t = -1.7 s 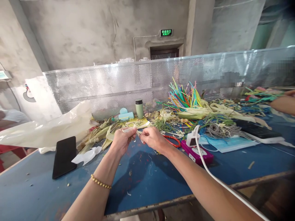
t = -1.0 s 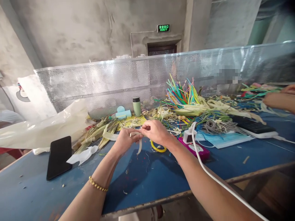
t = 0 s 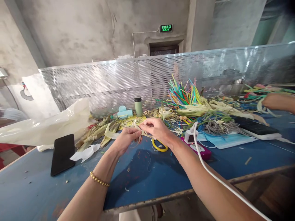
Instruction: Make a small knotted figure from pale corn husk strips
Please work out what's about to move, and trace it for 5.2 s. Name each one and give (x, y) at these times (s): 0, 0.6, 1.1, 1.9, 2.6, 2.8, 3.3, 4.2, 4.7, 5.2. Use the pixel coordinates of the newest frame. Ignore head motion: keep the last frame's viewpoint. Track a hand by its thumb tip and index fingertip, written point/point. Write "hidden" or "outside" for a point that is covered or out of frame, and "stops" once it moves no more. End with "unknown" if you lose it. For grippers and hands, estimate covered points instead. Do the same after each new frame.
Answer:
left hand: (144, 131)/(142, 142) (145, 133)/(145, 136) (147, 135)/(145, 137) (147, 134)/(145, 137) (144, 133)/(142, 137) (145, 136)/(142, 140) (145, 137)/(143, 140) (138, 128)/(137, 130) (141, 129)/(139, 129) (138, 126)/(136, 130)

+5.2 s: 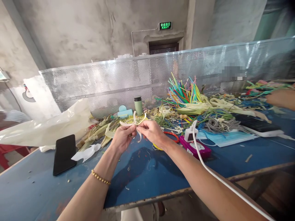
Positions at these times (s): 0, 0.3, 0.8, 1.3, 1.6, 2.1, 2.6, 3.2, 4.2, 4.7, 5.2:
pale corn husk knotted figure: (136, 125) (136, 125) (141, 135) (142, 135) (143, 134) (143, 132) (138, 128) (137, 126) stops
left hand: (138, 125)/(136, 130) (138, 126)/(136, 131) (146, 138)/(144, 144) (145, 138)/(144, 145) (145, 135)/(146, 142) (147, 136)/(147, 142) (140, 128)/(139, 132) (139, 129)/(137, 132) (140, 126)/(139, 133) (140, 126)/(138, 133) (143, 127)/(142, 130)
right hand: (136, 128)/(139, 132) (137, 125)/(143, 133) (138, 130)/(138, 132) (138, 127)/(138, 129) (137, 125)/(139, 127) (139, 122)/(141, 125) (141, 124)/(144, 130) (140, 130)/(140, 133) (141, 127)/(143, 131) (139, 127)/(142, 132) (138, 124)/(142, 128)

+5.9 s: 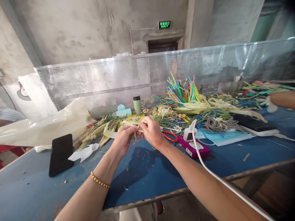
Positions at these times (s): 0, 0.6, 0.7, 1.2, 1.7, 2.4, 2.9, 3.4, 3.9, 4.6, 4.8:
left hand: (139, 129)/(140, 131) (142, 131)/(141, 134) (145, 134)/(143, 136) (142, 130)/(143, 135) (144, 131)/(143, 136) (144, 130)/(144, 135) (144, 132)/(145, 138) (139, 127)/(137, 129) (140, 129)/(139, 133) (138, 126)/(135, 126) (140, 128)/(138, 128)
right hand: (139, 123)/(142, 126) (140, 123)/(140, 122) (137, 127)/(138, 127) (137, 123)/(140, 126) (139, 123)/(141, 126) (138, 122)/(140, 126) (136, 124)/(140, 128) (137, 125)/(141, 131) (139, 127)/(140, 131) stops

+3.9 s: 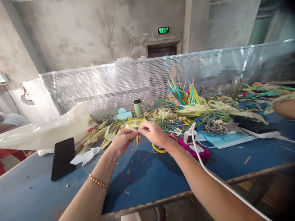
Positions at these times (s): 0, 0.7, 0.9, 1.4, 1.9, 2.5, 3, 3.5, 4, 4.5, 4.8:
pale corn husk knotted figure: (136, 131) (137, 128) (137, 129) (137, 128) (136, 128) (136, 127) (135, 126) (134, 126) (137, 126) stops
left hand: (140, 132)/(139, 136) (138, 129)/(136, 129) (140, 131)/(139, 131) (139, 130)/(140, 130) (140, 130)/(141, 130) (139, 129)/(139, 130) (137, 128)/(138, 128) (137, 127)/(136, 131) (138, 127)/(139, 131) (139, 128)/(141, 133) (139, 129)/(141, 133)
right hand: (139, 131)/(140, 134) (138, 131)/(140, 135) (139, 132)/(140, 134) (137, 131)/(140, 134) (137, 128)/(141, 134) (137, 128)/(139, 132) (135, 128)/(139, 134) (135, 128)/(139, 135) (140, 122)/(141, 128) (140, 124)/(142, 131) (139, 125)/(142, 130)

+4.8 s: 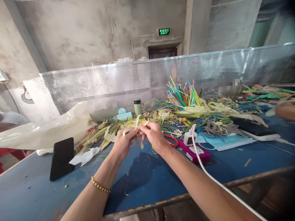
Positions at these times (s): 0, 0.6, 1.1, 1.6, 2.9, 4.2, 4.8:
pale corn husk knotted figure: (138, 127) (140, 130) (138, 129) (137, 130) (135, 129) (139, 133) (140, 134)
left hand: (139, 130)/(141, 134) (141, 136)/(144, 132) (142, 131)/(141, 133) (139, 130)/(138, 129) (137, 129)/(136, 130) (142, 135)/(142, 137) (140, 135)/(143, 135)

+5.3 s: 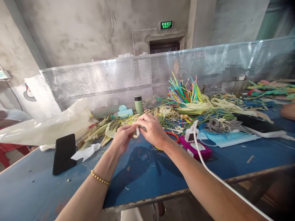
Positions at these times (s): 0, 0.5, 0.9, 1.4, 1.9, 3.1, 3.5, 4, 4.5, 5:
left hand: (138, 128)/(137, 130) (140, 128)/(139, 128) (140, 127)/(142, 128) (140, 126)/(140, 131) (141, 127)/(140, 129) (137, 126)/(137, 130) (142, 131)/(143, 132) (142, 129)/(144, 130) (141, 129)/(141, 130) (140, 131)/(142, 132)
right hand: (140, 127)/(135, 125) (139, 122)/(138, 125) (140, 122)/(140, 125) (138, 123)/(138, 127) (138, 125)/(140, 132) (151, 108)/(147, 115) (140, 123)/(144, 126) (138, 122)/(143, 125) (140, 121)/(143, 124) (147, 116)/(144, 118)

